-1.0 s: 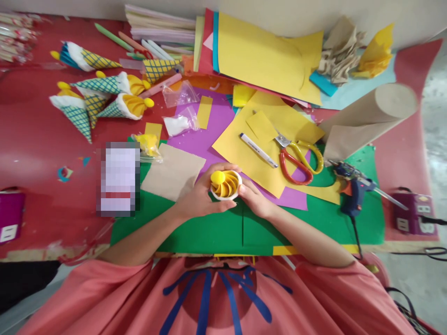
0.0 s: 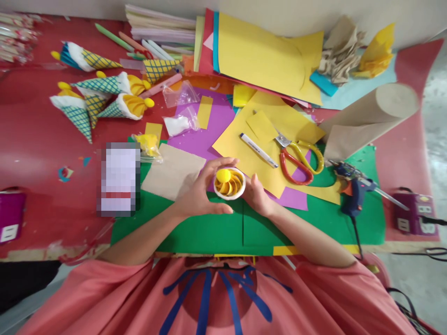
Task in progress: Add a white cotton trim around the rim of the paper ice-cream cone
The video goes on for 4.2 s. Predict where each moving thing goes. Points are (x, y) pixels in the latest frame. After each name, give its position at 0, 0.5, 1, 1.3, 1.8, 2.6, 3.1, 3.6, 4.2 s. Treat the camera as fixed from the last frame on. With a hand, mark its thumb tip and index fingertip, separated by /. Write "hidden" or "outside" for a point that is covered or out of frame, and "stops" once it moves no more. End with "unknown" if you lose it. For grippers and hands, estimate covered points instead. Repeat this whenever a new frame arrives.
paper ice-cream cone with yellow swirl and white trim: (229, 183) (228, 188) (226, 193) (222, 187) (223, 182) (221, 177) stops
left hand: (230, 217)/(230, 161) (233, 216)/(238, 169) (235, 216)/(241, 180) (229, 218)/(228, 156) (227, 206)/(221, 147) (225, 201)/(217, 143) (226, 196)/(218, 145) (224, 196)/(218, 144) (222, 183)/(219, 144)
right hand: (250, 173)/(216, 180) (230, 212)/(215, 175) (219, 212)/(214, 190) (220, 204)/(213, 179) (224, 200)/(213, 180) (226, 191)/(219, 177) (227, 187)/(218, 185) (227, 188)/(217, 184) (221, 190)/(218, 180)

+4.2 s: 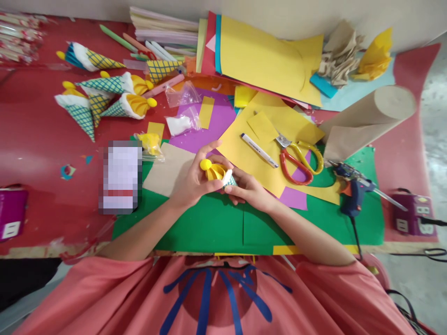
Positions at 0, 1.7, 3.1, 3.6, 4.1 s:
paper ice-cream cone with yellow swirl and white trim: (221, 174) (235, 175) (226, 169) (227, 172) (228, 173)
left hand: (223, 182)/(220, 144) (231, 186)/(233, 155) unknown
right hand: (222, 189)/(219, 179) (247, 164)/(226, 179) (233, 178)/(223, 184) (232, 173)/(223, 176) (231, 174)/(226, 181)

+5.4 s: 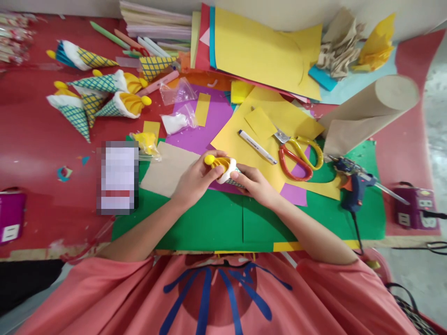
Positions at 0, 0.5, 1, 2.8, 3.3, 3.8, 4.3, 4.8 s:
right hand: (228, 172)/(223, 178) (227, 173)/(222, 177) (227, 174)/(223, 179) (232, 168)/(232, 184) (231, 168)/(231, 184) (231, 169)/(229, 184) (229, 170)/(227, 182) (229, 173)/(223, 177)

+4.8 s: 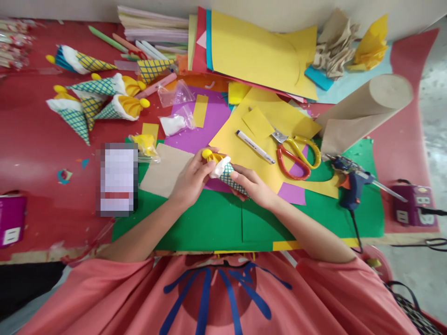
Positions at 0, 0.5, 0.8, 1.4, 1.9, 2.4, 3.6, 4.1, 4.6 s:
left hand: (214, 160)/(219, 151) (220, 163)/(221, 159) (221, 167)/(218, 160) (221, 168)/(218, 161) unknown
right hand: (227, 173)/(221, 177) (224, 175)/(225, 178) (224, 172)/(227, 181) (226, 173)/(227, 181) (226, 172)/(226, 179) (224, 176)/(226, 172) (227, 170)/(229, 181) (227, 171)/(231, 181) (223, 177)/(226, 174)

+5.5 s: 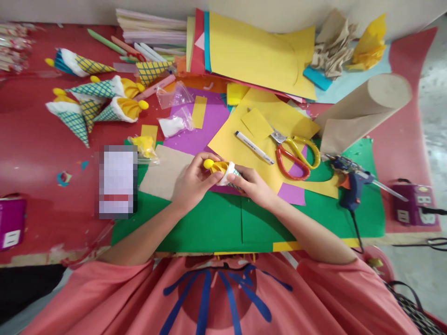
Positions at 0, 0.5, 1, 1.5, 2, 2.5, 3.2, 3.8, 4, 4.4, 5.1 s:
left hand: (222, 173)/(216, 161) (220, 171)/(216, 160) (216, 165)/(214, 154) (221, 170)/(217, 153) stops
right hand: (225, 173)/(222, 180) (225, 172)/(226, 180) (224, 172)/(228, 180) (222, 178)/(230, 175) (225, 170)/(231, 177) (223, 173)/(230, 177) (227, 168)/(231, 174) (226, 171)/(229, 186) stops

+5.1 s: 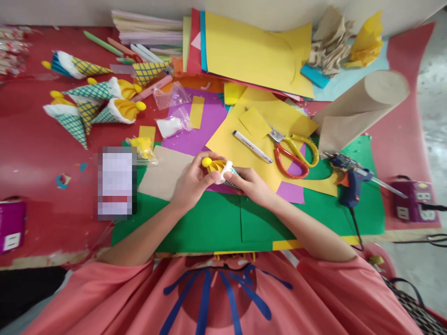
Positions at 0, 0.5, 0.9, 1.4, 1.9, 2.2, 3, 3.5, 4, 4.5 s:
right hand: (222, 172)/(228, 186) (220, 174)/(223, 184) (222, 174)/(217, 179) (221, 177)/(218, 177) (221, 175)/(225, 184) (221, 175)/(225, 184) (222, 174)/(225, 184) (223, 173)/(225, 186) (220, 176)/(223, 185) (215, 188)/(223, 185)

